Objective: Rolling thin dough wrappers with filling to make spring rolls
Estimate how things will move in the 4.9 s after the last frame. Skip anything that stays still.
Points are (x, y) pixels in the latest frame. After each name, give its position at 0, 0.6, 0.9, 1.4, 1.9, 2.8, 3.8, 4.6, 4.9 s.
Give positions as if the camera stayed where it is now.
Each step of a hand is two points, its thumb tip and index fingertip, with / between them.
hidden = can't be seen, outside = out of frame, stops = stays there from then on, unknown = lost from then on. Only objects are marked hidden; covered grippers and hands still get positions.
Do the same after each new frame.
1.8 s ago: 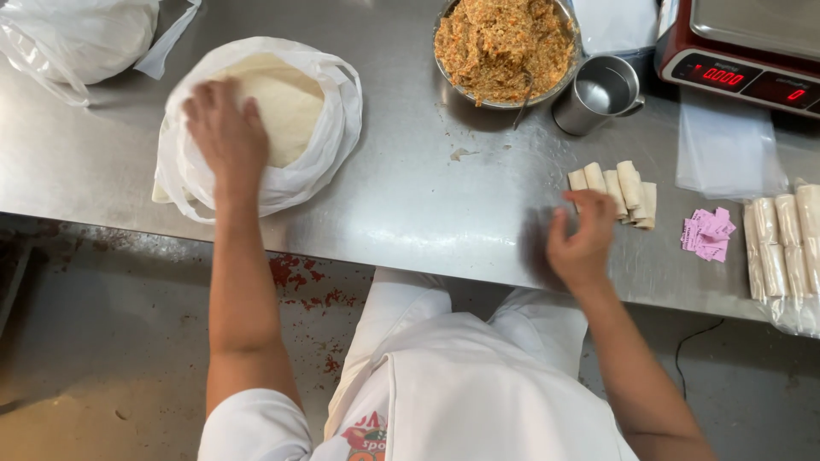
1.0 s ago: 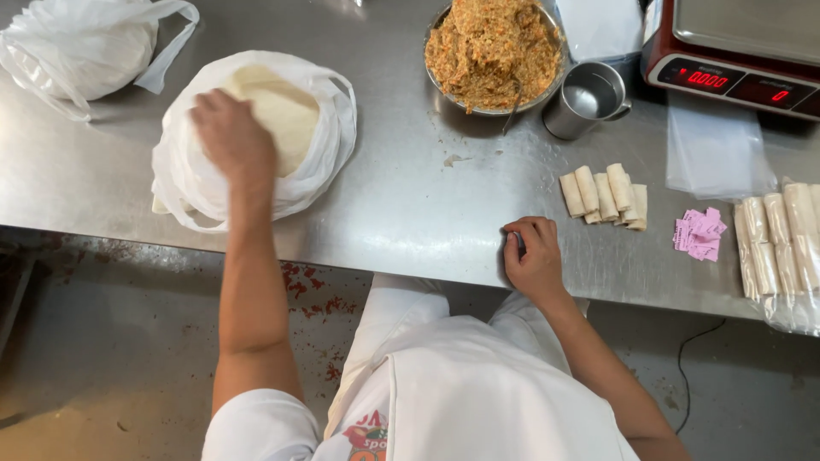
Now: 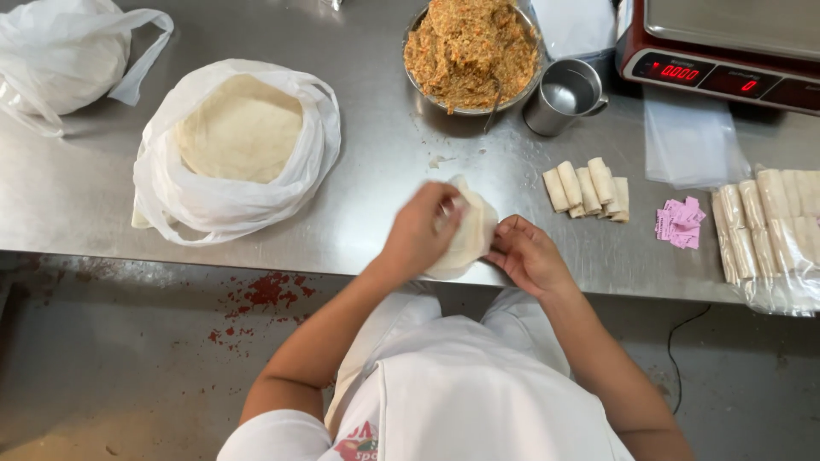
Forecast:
thin dough wrapper for a spring roll: (464, 233) (444, 220) (469, 226) (525, 234) (479, 248) (444, 239) (440, 241) (440, 237) (454, 224)
thin dough wrapper for a spring roll: (464, 230) (444, 217) (466, 212) (222, 115) (230, 130) stops
metal fork: (493, 109) (493, 109) (493, 109) (493, 109) (493, 109) (493, 109) (497, 88) (555, 188) (488, 112)
left hand: (460, 211)/(455, 193) (466, 232)/(475, 232) (433, 205)/(448, 213) (231, 134)/(142, 104) (460, 231)/(457, 232) (429, 284)/(425, 258) (442, 274)/(445, 278) (446, 273)/(445, 273) (440, 226)/(437, 218)
right hand: (502, 231)/(503, 232) (483, 240)/(486, 235) (509, 227)/(509, 231) (560, 202)/(554, 213) (497, 258)/(503, 261) (491, 166)/(502, 130) (512, 92)/(504, 89) (548, 181)/(541, 192) (469, 181)/(479, 183)

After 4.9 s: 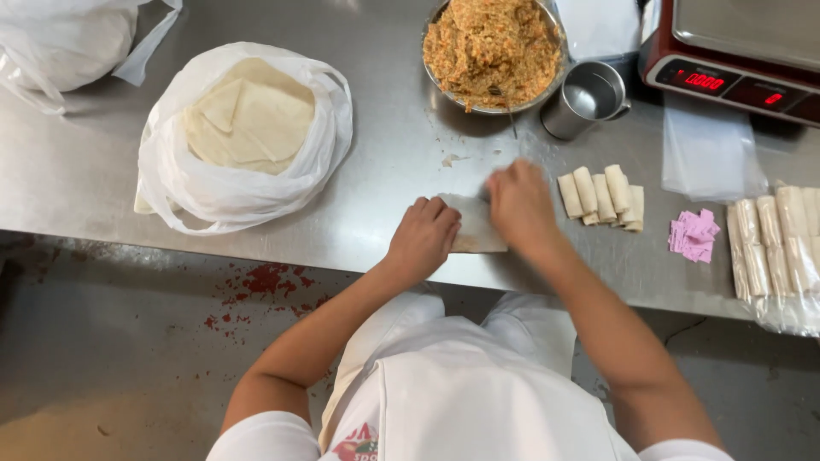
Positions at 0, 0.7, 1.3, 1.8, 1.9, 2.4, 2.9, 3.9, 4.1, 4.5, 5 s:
thin dough wrapper for a spring roll: (471, 225) (462, 228) (459, 227) (464, 222) (464, 225) (462, 227) (463, 222) (463, 201) (465, 196) (479, 227) (484, 247)
left hand: (457, 227)/(454, 218) (422, 240)/(417, 236) (438, 246)/(446, 239) (461, 252)/(464, 250) (461, 256)/(464, 245) (457, 256)/(460, 241) (447, 236)/(452, 230) (450, 194)/(450, 194) (452, 196)/(453, 193) (475, 233)/(470, 223) (464, 262)/(471, 242)
right hand: (489, 183)/(499, 184) (502, 241)/(513, 245) (482, 242)/(483, 235) (468, 260)/(468, 251) (489, 232)/(488, 206) (466, 245)/(472, 223) (476, 244)/(481, 241) (471, 194)/(484, 195) (469, 198)/(475, 197) (481, 236)/(484, 222) (499, 245)/(494, 232)

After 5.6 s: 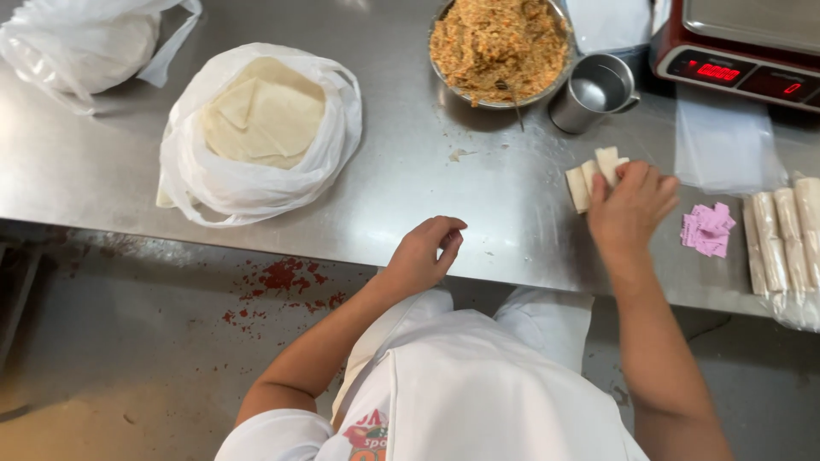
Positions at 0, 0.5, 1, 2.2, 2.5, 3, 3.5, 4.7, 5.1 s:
thin dough wrapper for a spring roll: (259, 118) (260, 115) (449, 223) (512, 227) (512, 223) (478, 241) (504, 201) (464, 226) (464, 226)
metal fork: (516, 106) (516, 106) (516, 106) (516, 106) (516, 106) (516, 106) (516, 106) (516, 106) (557, 52)
left hand: (456, 240)/(463, 230) (244, 123)/(199, 95) (457, 209)/(462, 205) (465, 227)/(457, 225) (452, 204)/(449, 216) (473, 228)/(471, 219) (458, 169)/(467, 163) (447, 270)/(452, 279) (452, 269)/(453, 278)
right hand: (596, 178)/(622, 176) (510, 229)/(510, 223) (464, 239)/(480, 181) (575, 196)/(577, 199) (576, 196)/(577, 199) (509, 231)/(512, 235) (550, 202)/(552, 193) (477, 153)/(500, 139) (572, 59)/(564, 57)

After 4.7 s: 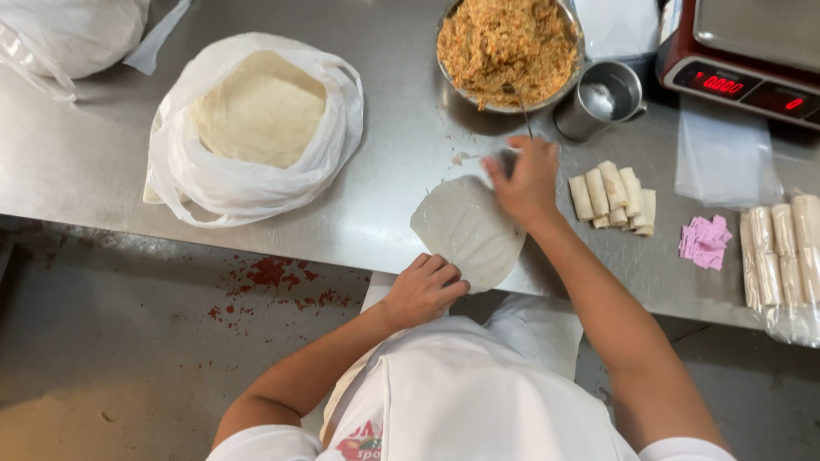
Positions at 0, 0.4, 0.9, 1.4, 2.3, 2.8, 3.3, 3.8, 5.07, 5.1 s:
thin dough wrapper for a spring roll: (469, 233) (469, 233) (469, 233) (469, 228) (469, 219) (469, 219) (470, 212) (470, 212) (471, 184) (470, 185)
metal fork: (524, 111) (573, 60) (543, 93) (553, 228) (527, 115) stops
left hand: (451, 278)/(456, 287) (455, 277)/(457, 286) (459, 285)/(464, 277) (466, 273)/(464, 269) (455, 248)/(455, 240) (429, 249)/(441, 238) (456, 240)/(463, 235) (458, 237)/(467, 230) (459, 179)/(459, 176) (459, 178)/(460, 175)
right hand: (486, 160)/(509, 145) (591, 69)/(581, 66) (592, 80)/(567, 87) (584, 203)/(579, 228) (491, 249)/(501, 250) (497, 259)/(492, 239) (468, 246)/(473, 227) (485, 237)/(489, 232) (480, 170)/(496, 174) (480, 169)/(496, 172)

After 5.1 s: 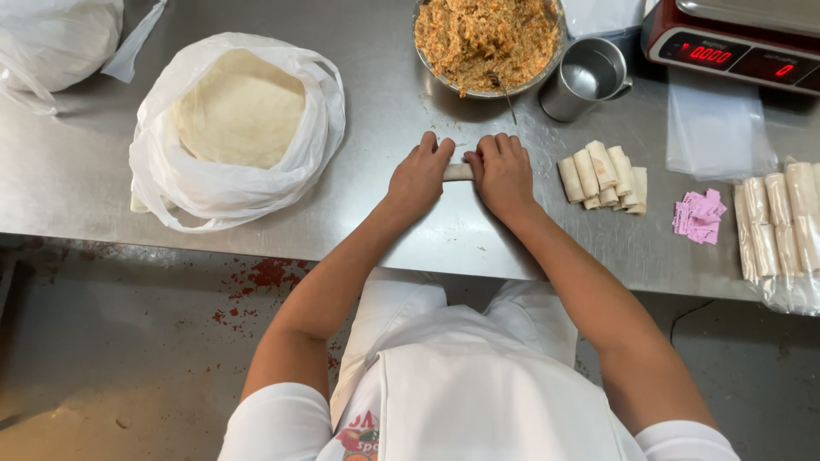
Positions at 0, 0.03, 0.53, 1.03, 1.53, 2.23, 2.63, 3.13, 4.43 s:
thin dough wrapper for a spring roll: (457, 172) (457, 172) (463, 195) (466, 210) (486, 206) (615, 160) stops
thin dough wrapper for a spring roll: hidden hidden hidden hidden hidden (238, 113) (237, 103) (242, 104) (468, 198)
left hand: (445, 167)/(445, 164) (444, 166)/(446, 163) (456, 204)/(454, 193) (449, 206)/(455, 201) (495, 218)/(485, 201) (394, 194)/(404, 177) (275, 140)/(270, 140) (227, 67)/(224, 71) (442, 229)/(449, 229)
right hand: (466, 157)/(482, 160) (466, 155)/(482, 157) (469, 205)/(473, 191) (489, 206)/(485, 196) (471, 227)/(478, 189) (603, 167)/(638, 145) (516, 218)/(522, 195) (495, 226)/(489, 219) (514, 237)/(502, 218)

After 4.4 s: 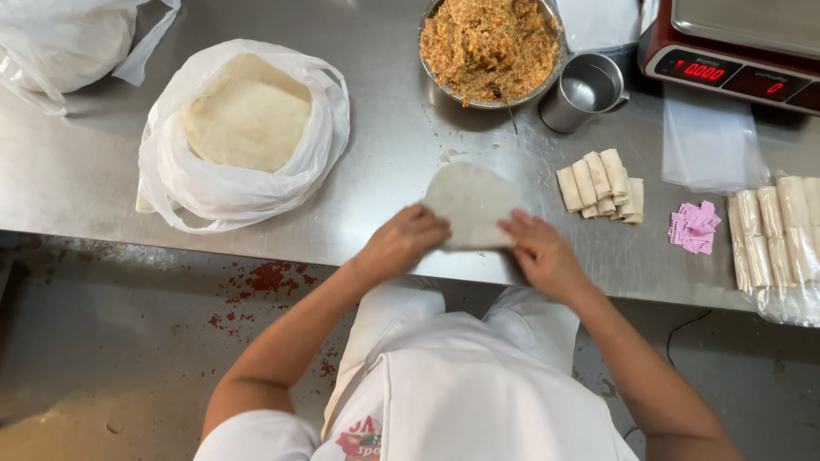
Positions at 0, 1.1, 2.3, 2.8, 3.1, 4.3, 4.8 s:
thin dough wrapper for a spring roll: (470, 207) (464, 229) (464, 229) (464, 229) (464, 223) (467, 213) (467, 209)
metal fork: (509, 109) (528, 77) (511, 101) (512, 159) (581, 185) (504, 113) (504, 113)
left hand: (445, 237)/(451, 237) (452, 271)/(460, 279) (462, 282)/(460, 281) (463, 283)/(455, 281) (463, 261)/(462, 259) (429, 253)/(441, 239) (456, 241)/(464, 238)
right hand: (515, 246)/(503, 228) (541, 75)/(530, 74) (541, 92)/(530, 96) (545, 144)/(534, 153) (582, 169)/(572, 184) (492, 263)/(490, 242) (472, 246)/(477, 230)

